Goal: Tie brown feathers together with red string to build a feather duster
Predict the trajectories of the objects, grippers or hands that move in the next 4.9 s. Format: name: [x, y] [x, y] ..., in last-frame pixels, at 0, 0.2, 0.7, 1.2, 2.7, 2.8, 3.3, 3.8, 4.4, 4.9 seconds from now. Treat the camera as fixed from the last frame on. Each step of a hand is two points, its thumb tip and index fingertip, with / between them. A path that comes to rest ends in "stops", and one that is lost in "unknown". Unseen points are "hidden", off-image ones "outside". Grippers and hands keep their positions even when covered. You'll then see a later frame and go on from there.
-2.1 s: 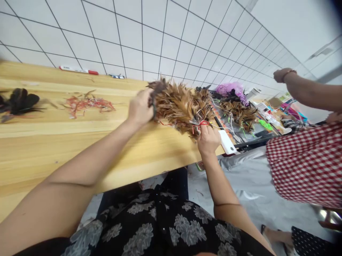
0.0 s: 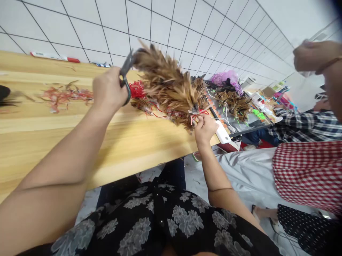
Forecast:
black scissors: [125, 73] [139, 76] [146, 92] [169, 130] hidden [116, 122] [163, 112] [148, 79] [152, 88] [132, 45]
brown feather duster: [168, 83] [177, 57] [187, 55] [213, 48] [207, 62] [203, 64] [178, 66] [183, 67] [180, 81] [180, 82]
loose red string: [200, 114] [187, 114] [176, 121] [187, 121] [166, 126] stops
left hand: [129, 82]/[125, 76] [138, 86]/[139, 76] [149, 100]/[153, 93] [181, 132]/[180, 139] unknown
right hand: [201, 116]/[197, 119] [198, 110]/[194, 116] [190, 107]/[194, 116] [201, 99]/[202, 114] [199, 98]/[199, 114] [197, 98]/[196, 114] [184, 109]/[189, 120] [183, 117]/[190, 127] [186, 117]/[192, 131] [189, 120]/[193, 131]

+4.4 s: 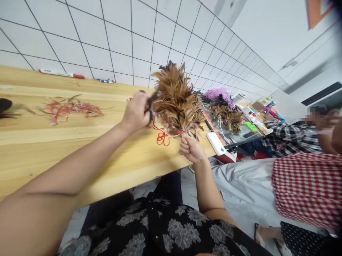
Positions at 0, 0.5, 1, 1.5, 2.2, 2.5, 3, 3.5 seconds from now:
black scissors: [151, 104] [136, 68] [147, 70] [163, 73] [193, 117] [169, 83] [164, 85] [164, 87]
brown feather duster: [176, 98] [177, 99] [182, 102] [184, 107] [186, 111] [184, 115] [186, 110] [192, 114]
left hand: [152, 110]/[155, 100] [134, 83]/[137, 73] [147, 83]/[147, 74] [160, 83]/[161, 77] [184, 115]/[188, 108] [172, 89]/[164, 84] [166, 94]/[160, 91] [163, 96]/[159, 92]
right hand: [182, 130]/[188, 143] [185, 133]/[189, 144] [194, 135]/[195, 144] unknown

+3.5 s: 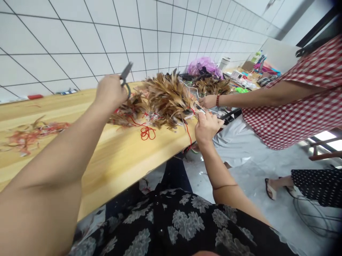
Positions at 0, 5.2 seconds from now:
brown feather duster: [168, 98] [165, 90]
left hand: [127, 87]/[124, 85] [86, 89]/[87, 94]
right hand: [201, 116]/[196, 115] [158, 128]/[157, 132]

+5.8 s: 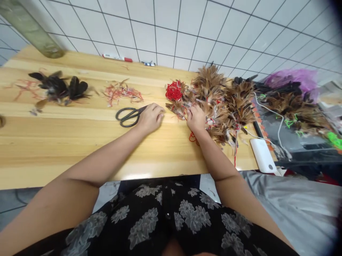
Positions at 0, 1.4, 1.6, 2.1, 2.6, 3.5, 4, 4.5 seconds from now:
left hand: [162, 115]/[164, 113] [177, 117]/[171, 117] [173, 112]/[171, 112] [175, 109]/[167, 108] [177, 116]/[172, 112] [168, 112]/[170, 109] [167, 115]/[170, 114] [167, 114]/[170, 111]
right hand: [188, 111]/[186, 112] [183, 112]/[182, 113] [182, 112]/[180, 113] [175, 114]/[174, 114] [175, 115]/[174, 116] [184, 112]/[185, 105] stops

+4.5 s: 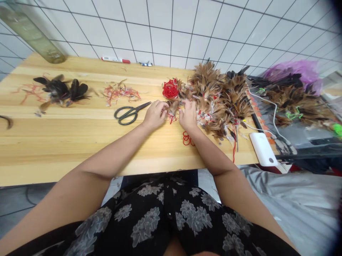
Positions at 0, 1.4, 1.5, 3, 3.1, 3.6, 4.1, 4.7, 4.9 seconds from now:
small brown feather tuft: [173, 109] [169, 100] [166, 98] hidden hidden hidden hidden [166, 95] [166, 95]
left hand: [164, 111]/[168, 109] [169, 108]/[166, 108] [164, 104]/[163, 104] [181, 89]/[178, 90] [183, 90]/[180, 92] [180, 83]/[178, 84] [189, 96]/[183, 100] [185, 108]/[180, 107] [183, 107]/[180, 108]
right hand: [182, 110]/[181, 102] [187, 106]/[185, 105] [184, 109]/[182, 109] [184, 102]/[188, 95] [181, 103]/[185, 97] [194, 93]/[186, 102] [178, 101]/[182, 105] [192, 97]/[189, 103] [191, 100]/[189, 104]

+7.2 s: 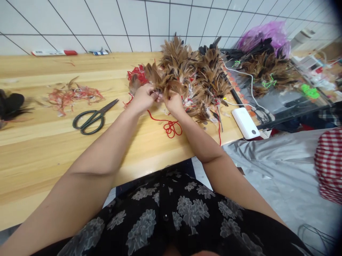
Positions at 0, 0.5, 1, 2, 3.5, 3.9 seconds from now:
strand of brown feathers on white thread: [162, 82] [191, 80] [183, 80] [180, 83] hidden hidden
right hand: [159, 94]/[160, 97] [189, 77]/[184, 86] [180, 84]/[179, 89] [175, 96]/[176, 99] [107, 125]/[101, 119] [110, 126]/[109, 121]

